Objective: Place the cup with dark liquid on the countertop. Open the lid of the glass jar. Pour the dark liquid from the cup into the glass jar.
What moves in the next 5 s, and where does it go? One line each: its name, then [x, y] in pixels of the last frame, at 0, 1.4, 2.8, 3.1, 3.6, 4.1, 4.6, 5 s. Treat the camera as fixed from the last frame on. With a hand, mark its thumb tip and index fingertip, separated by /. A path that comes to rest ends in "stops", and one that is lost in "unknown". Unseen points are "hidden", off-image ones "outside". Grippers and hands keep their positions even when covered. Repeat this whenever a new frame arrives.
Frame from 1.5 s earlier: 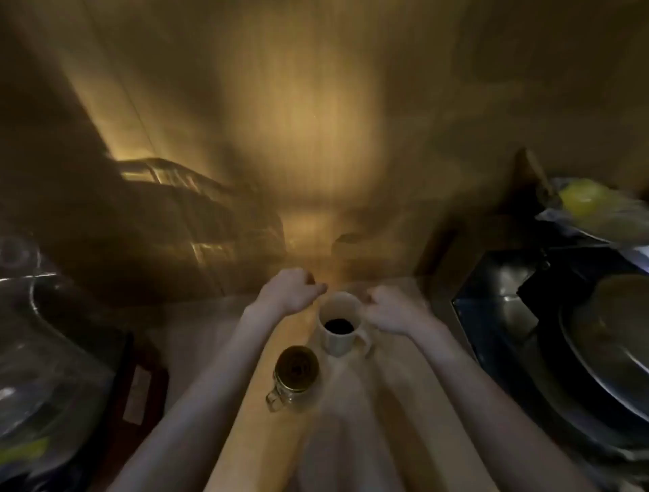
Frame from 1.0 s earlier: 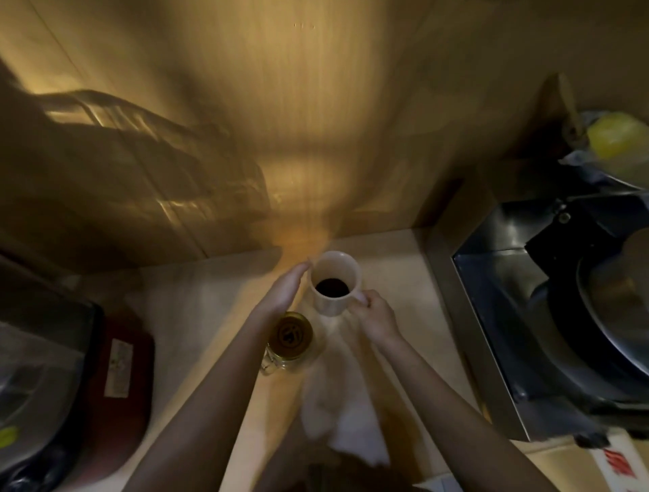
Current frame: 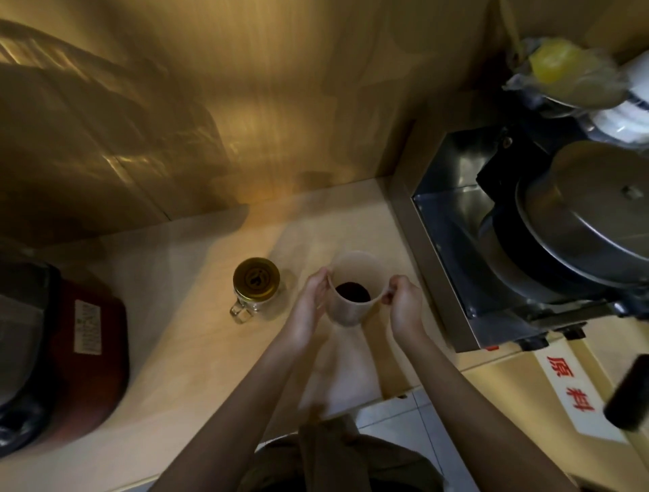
translucent plastic measuring cup: [356, 288] [348, 304] [348, 304] [348, 304] [354, 304] [348, 295] [335, 277] [317, 248]
glass jar with handle: [258, 294] [251, 293] [259, 289] [257, 287] [257, 287] [260, 290] [261, 289] [249, 270]
gold metal jar lid: [257, 279] [252, 281] [295, 266] stops
left hand: [325, 270]/[336, 265] [280, 299]/[230, 268] [277, 307]/[242, 275] [280, 309]/[243, 278] [275, 303]/[241, 272] [227, 306]/[243, 311] [233, 299]/[247, 315] [215, 270]/[223, 284]
right hand: [395, 283]/[390, 294] [245, 300]/[231, 253] [305, 265]/[300, 255] [342, 258]/[340, 262] [375, 296]/[375, 316] [365, 284]/[371, 310] [352, 267]/[368, 292] [331, 237]/[354, 255]

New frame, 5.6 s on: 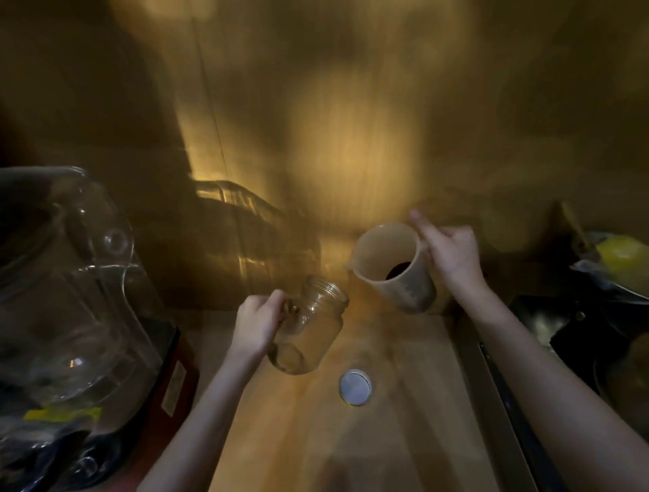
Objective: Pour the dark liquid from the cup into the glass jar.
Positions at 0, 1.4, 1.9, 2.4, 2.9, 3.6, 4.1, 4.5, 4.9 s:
translucent plastic measuring cup: [394, 267] [379, 224] [373, 215] [369, 212] [370, 211] [370, 213] [371, 213] [366, 212] [365, 212]
glass jar with handle: [308, 327] [334, 297] [340, 294] [337, 287] [341, 287] [341, 290] [338, 292] stops
left hand: [283, 292]/[286, 321] [310, 253]/[309, 285] [312, 254]/[308, 285] [309, 249]/[308, 281] [312, 248]/[313, 277] [315, 251]/[316, 276] [313, 254]/[312, 278] stops
right hand: [415, 211]/[422, 250] [347, 169]/[386, 190] [349, 159]/[382, 179] [351, 153]/[382, 173] [349, 152]/[380, 175] [345, 157]/[378, 179] [341, 165]/[373, 186] [337, 164]/[368, 186] [333, 168]/[365, 189]

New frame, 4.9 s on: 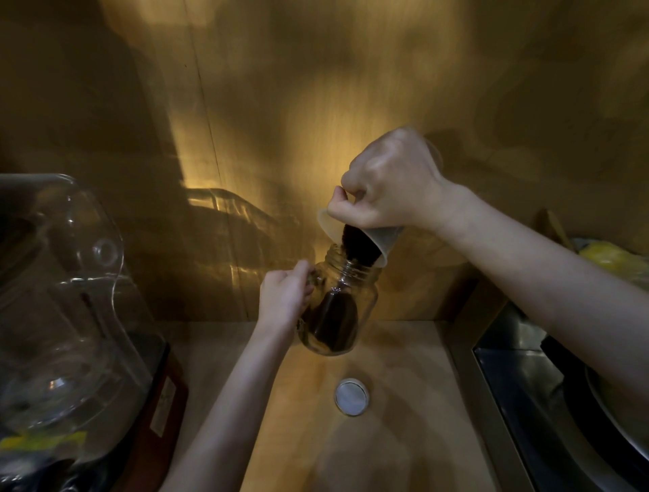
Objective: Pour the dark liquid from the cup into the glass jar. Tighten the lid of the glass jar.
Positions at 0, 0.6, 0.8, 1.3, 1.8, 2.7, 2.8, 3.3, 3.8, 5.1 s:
translucent plastic measuring cup: [369, 221] [371, 220] [373, 221] [374, 220] [379, 208] [383, 200] [383, 200] [369, 235] [362, 315] [337, 341]
glass jar with handle: [339, 302] [340, 304] [341, 305] [342, 306] [342, 306] [344, 306] [344, 306] [340, 318] [333, 375] [320, 407]
left hand: [312, 263]/[314, 285] [314, 264]/[315, 284] [315, 265]/[315, 286] [316, 266]/[316, 285] [316, 267]/[318, 284] [318, 268]/[319, 286] [320, 269]/[319, 286] [314, 279]/[312, 301] [309, 340]/[313, 368] [291, 396]/[297, 422]
right hand: [339, 177]/[370, 199] [343, 181]/[375, 201] [342, 185]/[376, 204] [343, 187]/[376, 206] [339, 192]/[371, 209] [339, 204]/[369, 217] [340, 203]/[370, 215] [350, 200]/[381, 224] [379, 278]/[400, 305] [370, 341]/[366, 347]

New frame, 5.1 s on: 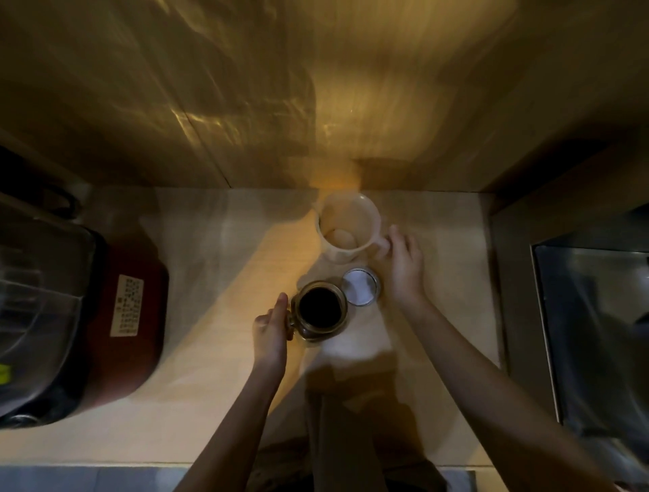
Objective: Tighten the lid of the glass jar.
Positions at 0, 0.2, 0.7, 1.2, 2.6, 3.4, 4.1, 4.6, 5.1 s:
glass jar with handle: [319, 310] [314, 310] [313, 322] [312, 324] [299, 329] stops
gold metal jar lid: [360, 286] [360, 286] [361, 296] [362, 318] [307, 327] [309, 326] stops
left hand: [284, 295]/[291, 328] [280, 297]/[290, 331] [277, 303]/[289, 338] [304, 357]/[289, 300] [322, 360]/[296, 302] stops
right hand: [392, 230]/[385, 238] [369, 281]/[381, 266] [346, 313]/[372, 268] [355, 349]/[355, 275] [284, 338]/[305, 294] [281, 301]/[331, 299] [312, 349]/[333, 314] [298, 340]/[328, 309] [316, 353]/[297, 283]

